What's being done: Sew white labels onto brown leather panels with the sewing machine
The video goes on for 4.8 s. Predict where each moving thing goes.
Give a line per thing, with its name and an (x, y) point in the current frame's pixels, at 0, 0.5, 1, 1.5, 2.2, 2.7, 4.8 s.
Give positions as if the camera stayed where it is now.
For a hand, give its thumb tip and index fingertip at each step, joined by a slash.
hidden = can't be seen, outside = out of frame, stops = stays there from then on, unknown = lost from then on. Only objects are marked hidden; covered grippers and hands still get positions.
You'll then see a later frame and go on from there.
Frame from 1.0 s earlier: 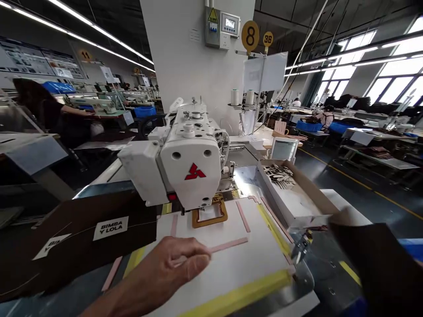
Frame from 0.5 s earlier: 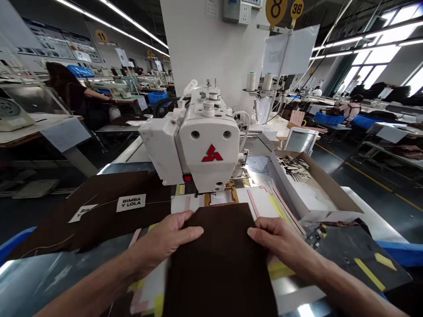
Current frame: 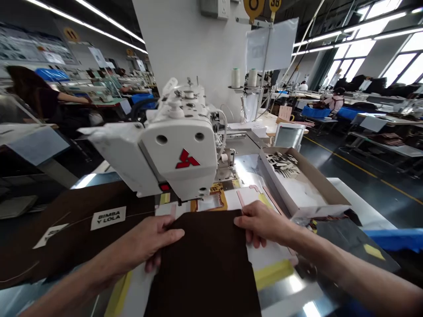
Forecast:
brown leather panel: (205, 267) (217, 254) (220, 255) (222, 245) (226, 236) (211, 227) (207, 218)
right hand: (235, 223)/(245, 228) (241, 221)/(247, 220) (243, 217)/(249, 219) (235, 197)/(240, 201) (235, 234)/(227, 215) (234, 231)/(225, 217) (243, 250)/(239, 224)

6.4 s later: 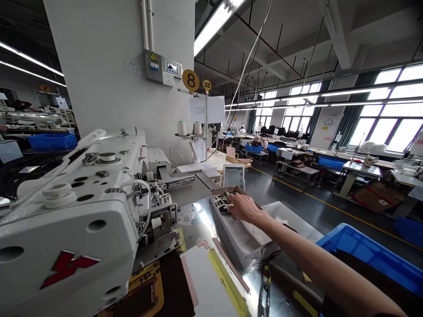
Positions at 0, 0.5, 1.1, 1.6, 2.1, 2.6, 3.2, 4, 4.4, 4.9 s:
brown leather panel: (169, 291) (169, 291) (169, 291) (169, 291) (169, 291) outside outside outside outside outside
white BIMBA Y LOLA label: hidden (231, 195) hidden outside outside outside outside outside outside outside
right hand: (229, 210)/(230, 203) (229, 200)/(231, 196) outside (155, 302)/(164, 309) (153, 297)/(157, 309) outside outside outside outside outside

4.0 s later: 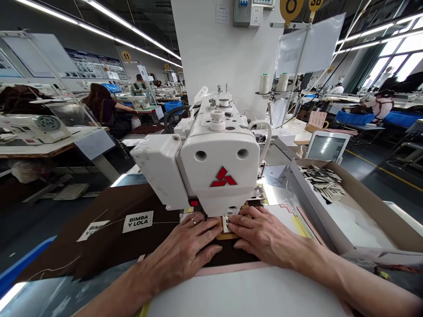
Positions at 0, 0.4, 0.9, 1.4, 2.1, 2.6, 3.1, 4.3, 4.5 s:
brown leather panel: (228, 246) (230, 245) (230, 246) (231, 247) (229, 247) (229, 247) (228, 241) (227, 241) (217, 246)
left hand: (215, 247)/(226, 227) (220, 248)/(230, 232) (218, 250)/(232, 231) (216, 250)/(229, 231) (210, 252)/(222, 237) (210, 252)/(221, 238) (210, 247)/(221, 231) (195, 250)/(208, 234) (183, 254)/(196, 238)
right hand: (234, 245)/(228, 231) (239, 243)/(231, 230) (240, 245)/(228, 233) (240, 245)/(229, 232) (240, 246)/(230, 233) (239, 246)/(230, 234) (239, 236)/(229, 228) (251, 238)/(240, 225) (248, 257)/(235, 240)

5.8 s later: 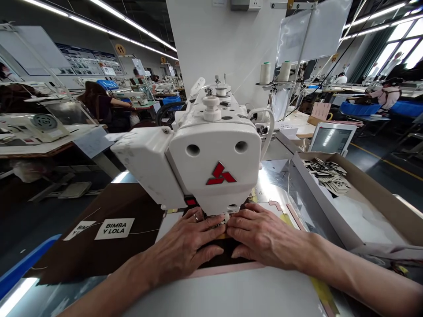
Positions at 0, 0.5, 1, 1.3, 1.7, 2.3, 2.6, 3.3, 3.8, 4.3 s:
brown leather panel: (226, 245) (229, 246) (234, 241) (235, 241) (236, 240) (237, 241) (235, 231) (233, 229) (237, 241) (234, 241)
white BIMBA Y LOLA label: (221, 221) (220, 223) (218, 222) (220, 222) (220, 222) (221, 222) (221, 216) (221, 215) (236, 220) (234, 222)
left hand: (217, 249)/(229, 231) (217, 250)/(230, 228) (217, 249)/(231, 229) (216, 248)/(230, 228) (216, 248)/(230, 228) (217, 246)/(231, 227) (219, 236)/(229, 218) (219, 236)/(228, 214) (195, 255)/(203, 237) (203, 241)/(210, 235)
right hand: (232, 256)/(228, 239) (236, 254)/(226, 233) (267, 266)/(253, 248) (269, 265)/(257, 251) (269, 262)/(257, 252) (271, 264)/(257, 250) (271, 259)/(258, 243) (274, 257)/(260, 243) (283, 252)/(270, 240) (265, 240)/(269, 251)

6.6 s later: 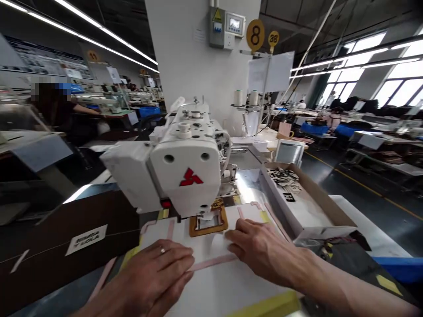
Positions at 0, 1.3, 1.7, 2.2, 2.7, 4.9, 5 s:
right hand: (237, 244)/(238, 250) (237, 313)/(224, 277) (219, 313)/(209, 243) (215, 299)/(205, 236) (206, 296)/(201, 226) outside outside

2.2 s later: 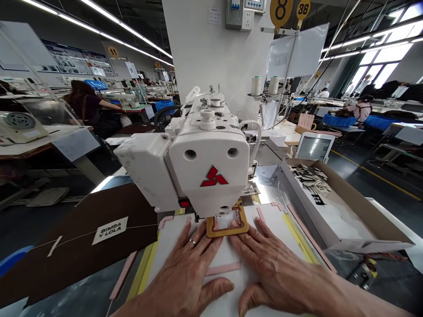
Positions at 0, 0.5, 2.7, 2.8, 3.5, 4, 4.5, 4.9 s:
brown leather panel: hidden hidden hidden hidden (232, 312) (228, 286) (236, 268) (243, 264)
right hand: (238, 304)/(225, 235) (228, 300)/(222, 225) unknown

